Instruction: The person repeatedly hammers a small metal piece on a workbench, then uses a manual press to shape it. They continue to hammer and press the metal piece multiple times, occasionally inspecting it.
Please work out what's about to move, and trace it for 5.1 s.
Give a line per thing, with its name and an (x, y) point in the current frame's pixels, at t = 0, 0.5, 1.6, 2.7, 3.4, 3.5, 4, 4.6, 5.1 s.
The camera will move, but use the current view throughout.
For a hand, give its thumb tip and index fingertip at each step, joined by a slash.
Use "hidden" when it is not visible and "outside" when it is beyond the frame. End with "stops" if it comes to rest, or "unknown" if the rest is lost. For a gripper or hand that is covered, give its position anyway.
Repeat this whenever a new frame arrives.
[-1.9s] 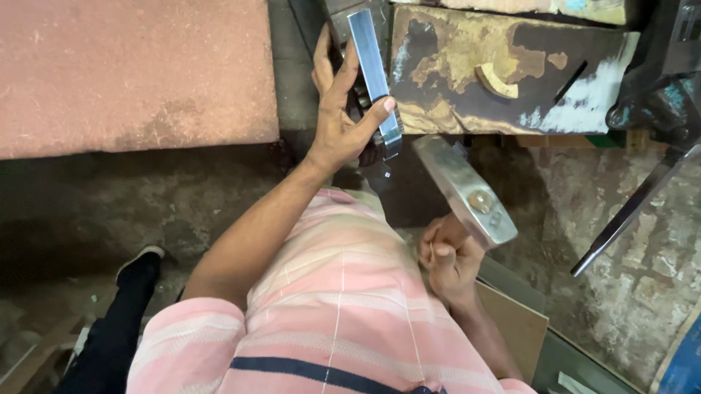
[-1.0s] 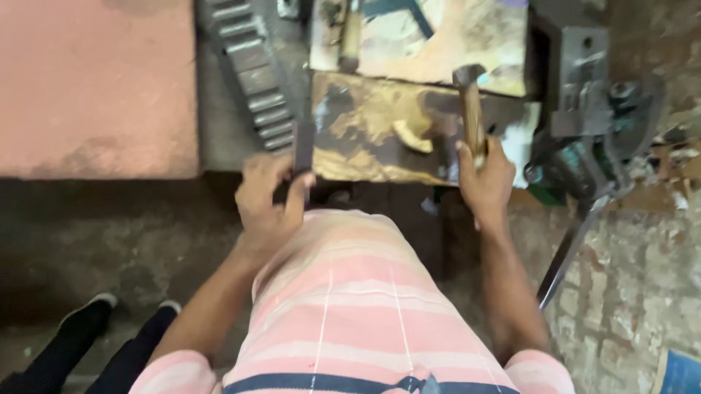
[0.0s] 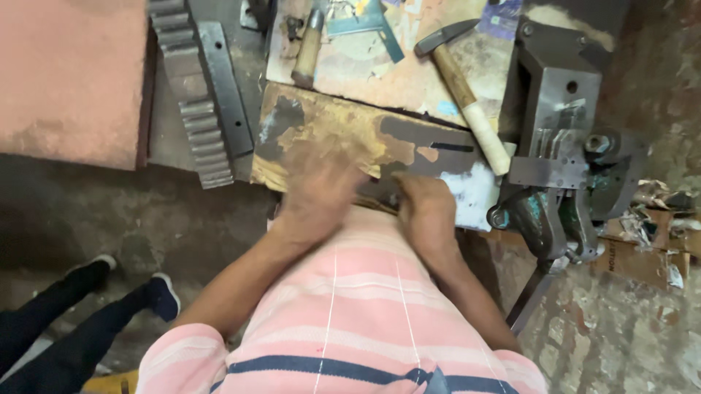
bent blue steel strip: (383, 188) (405, 181) (405, 176) (574, 135) (565, 139) (567, 139) (564, 141) (633, 168) (452, 195)
curved wooden template: (369, 170) (369, 170) (378, 171) hidden (356, 177) (356, 177) (356, 177) (367, 174) (377, 171)
metal press lever: (533, 293) (533, 293) (533, 293) (456, 348) (479, 386) (478, 386) (462, 350) (513, 318) (531, 311)
left hand: (344, 186)/(358, 164) (188, 150)/(149, 99) (368, 178)/(377, 171) (546, 136)/(561, 133) (535, 126)/(550, 132) (533, 123)/(550, 130) (536, 126)/(548, 127) (571, 167)/(602, 165) (367, 176)/(377, 158)
right hand: (408, 195)/(395, 178) (425, 189)/(418, 180) (427, 186)/(425, 175) outside outside outside outside (503, 340)/(524, 343) (453, 216)/(456, 207)

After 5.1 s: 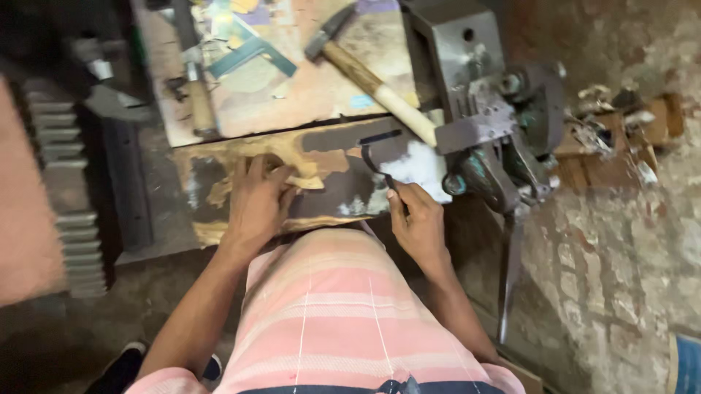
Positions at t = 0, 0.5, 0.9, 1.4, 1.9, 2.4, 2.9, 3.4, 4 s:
wooden-handled hammer: (370, 85) (370, 85) (370, 85) (370, 85) (370, 85) (343, 56) (289, 259) (273, 311) (265, 303)
bent blue steel strip: (383, 175) (327, 189) (325, 186) (344, 185) (203, 197) (48, 242) (161, 259) (168, 245) (183, 227)
curved wooden template: (301, 182) (307, 188) (310, 193) (315, 183) (286, 200) stops
left hand: (293, 191)/(294, 170) (308, 196)/(298, 172) (313, 195)/(313, 179) (314, 190)/(318, 181) (208, 212)/(199, 201) (73, 239)/(50, 229) (172, 262)/(159, 252) (189, 249)/(134, 225) (200, 232)/(162, 200)
right hand: (392, 195)/(392, 186) (329, 202)/(320, 174) (325, 190)/(324, 180) (369, 197)/(365, 185) (342, 209)/(348, 214) (331, 70)/(352, 59) (272, 284)/(281, 268) (246, 346)/(268, 318) (243, 336)/(267, 323)

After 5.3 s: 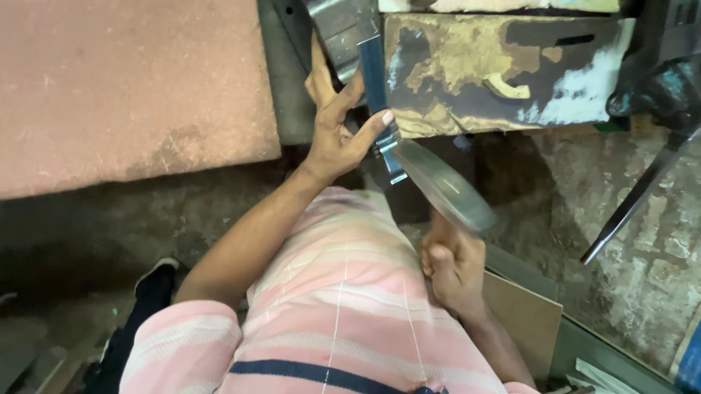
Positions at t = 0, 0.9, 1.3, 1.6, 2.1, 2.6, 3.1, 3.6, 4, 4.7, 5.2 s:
wooden-handled hammer: (444, 224) (569, 33) stops
bent blue steel strip: (379, 107) (529, 75) (517, 86) (524, 89) (511, 86) (522, 97) (565, 83) (678, 91) outside (665, 23) (664, 21)
curved wooden template: (505, 89) (504, 77) (496, 92) (506, 96) (498, 91) (500, 91) (513, 105) stops
metal press lever: (635, 197) (635, 197) (635, 197) (635, 197) (635, 197) (635, 197) (635, 197) (571, 225) (539, 239) (539, 275) (538, 266)
left hand: (387, 113)/(371, 60) (486, 109)/(484, 99) (486, 106)/(480, 58) (497, 107)/(492, 71) (489, 100)/(499, 87) (483, 104)/(501, 86) (556, 93)/(580, 57) (642, 107)/(636, 99) (684, 23)/(695, 10) (653, 21)/(662, 16) (654, 17)/(662, 13)
right hand: (434, 238)/(428, 242) (533, 86)/(540, 69) (541, 105)/(540, 90) (529, 109)/(533, 79) (506, 97)/(512, 78) (537, 117)/(543, 103) (581, 86)/(594, 76) outside (537, 268)/(544, 276) (561, 326)/(572, 340) (551, 308)/(562, 325)

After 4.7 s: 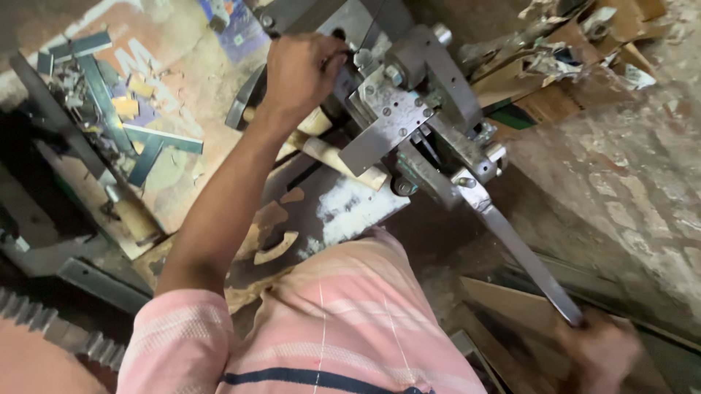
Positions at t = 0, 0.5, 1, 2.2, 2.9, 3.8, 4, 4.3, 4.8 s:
wooden-handled hammer: (307, 144) (307, 144) (307, 144) (307, 144) (307, 144) (226, 149) (255, 276) (215, 328) (218, 307)
bent blue steel strip: (356, 46) (353, 47) (347, 137) (269, 213) (251, 241) (150, 304) (154, 302) (157, 287) (159, 287)
curved wooden template: (277, 251) (277, 251) hidden (263, 228) (239, 254) stops
metal press lever: (524, 255) (515, 248) (452, 205) stops
left hand: (343, 56)/(346, 45) (339, 54)/(343, 45) (334, 189)/(339, 173) (264, 236)/(257, 222) (258, 275)/(238, 252) (184, 315)/(183, 311) (188, 316)/(187, 309) (193, 304)/(201, 303) (198, 304)/(205, 306)
right hand: (562, 312)/(585, 324) (541, 297)/(565, 310) (429, 205)/(453, 183) (275, 225)/(259, 212) (280, 218)/(259, 225) (214, 160)/(210, 147) (230, 307)/(222, 288) (194, 346)/(163, 353) (198, 331)/(180, 327)

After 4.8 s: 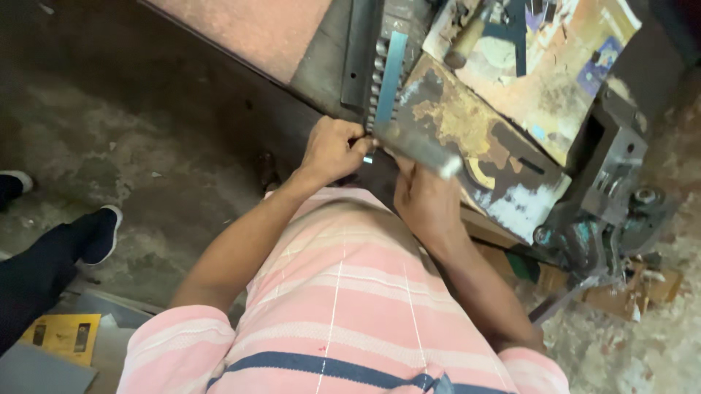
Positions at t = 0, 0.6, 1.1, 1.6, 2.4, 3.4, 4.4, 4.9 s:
wooden-handled hammer: (414, 170) (495, 187) (547, 167) (547, 167) (547, 167) (547, 167) (542, 176) (414, 226)
bent blue steel strip: (387, 95) (378, 129) (474, 200) (492, 181) (501, 193) (557, 187) (383, 134) (393, 149)
left hand: (374, 139)/(360, 144) (362, 183)/(347, 186) (472, 208)/(446, 222) (466, 191)/(478, 142) (475, 186)/(488, 178) (504, 184)/(529, 168) (377, 155)/(378, 130) (373, 167)/(386, 143)
right hand: (408, 163)/(410, 145) (485, 160)/(493, 152) (492, 212)/(505, 195) (492, 196)/(495, 182) (499, 212)/(519, 194) (588, 220)/(601, 210) (554, 180)/(535, 171) (410, 231)/(400, 233)

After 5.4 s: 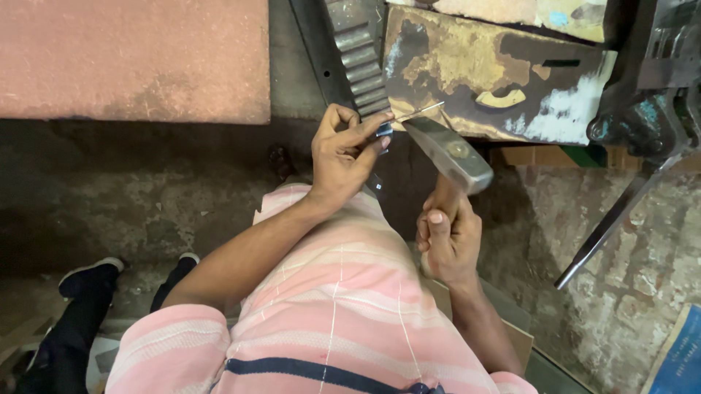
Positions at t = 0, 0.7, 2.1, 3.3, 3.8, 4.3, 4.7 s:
wooden-handled hammer: (445, 197) (420, 193) (564, 49) (564, 49) (564, 49) (574, 44) (574, 1)
bent blue steel strip: (400, 119) (397, 119) (517, 90) (528, 99) (527, 96) (453, 73) (367, 73)
left hand: (384, 145)/(385, 115) (382, 146)/(384, 115) (494, 96)/(522, 71) (499, 102)/(513, 87) (510, 97)/(519, 82) (442, 126)/(454, 115) (371, 117)/(362, 123)
right hand: (434, 204)/(424, 203) (414, 204)/(414, 208) (529, 114)/(522, 96) (533, 117)/(548, 96) (529, 109)/(533, 94) (553, 43)/(591, 6) outside

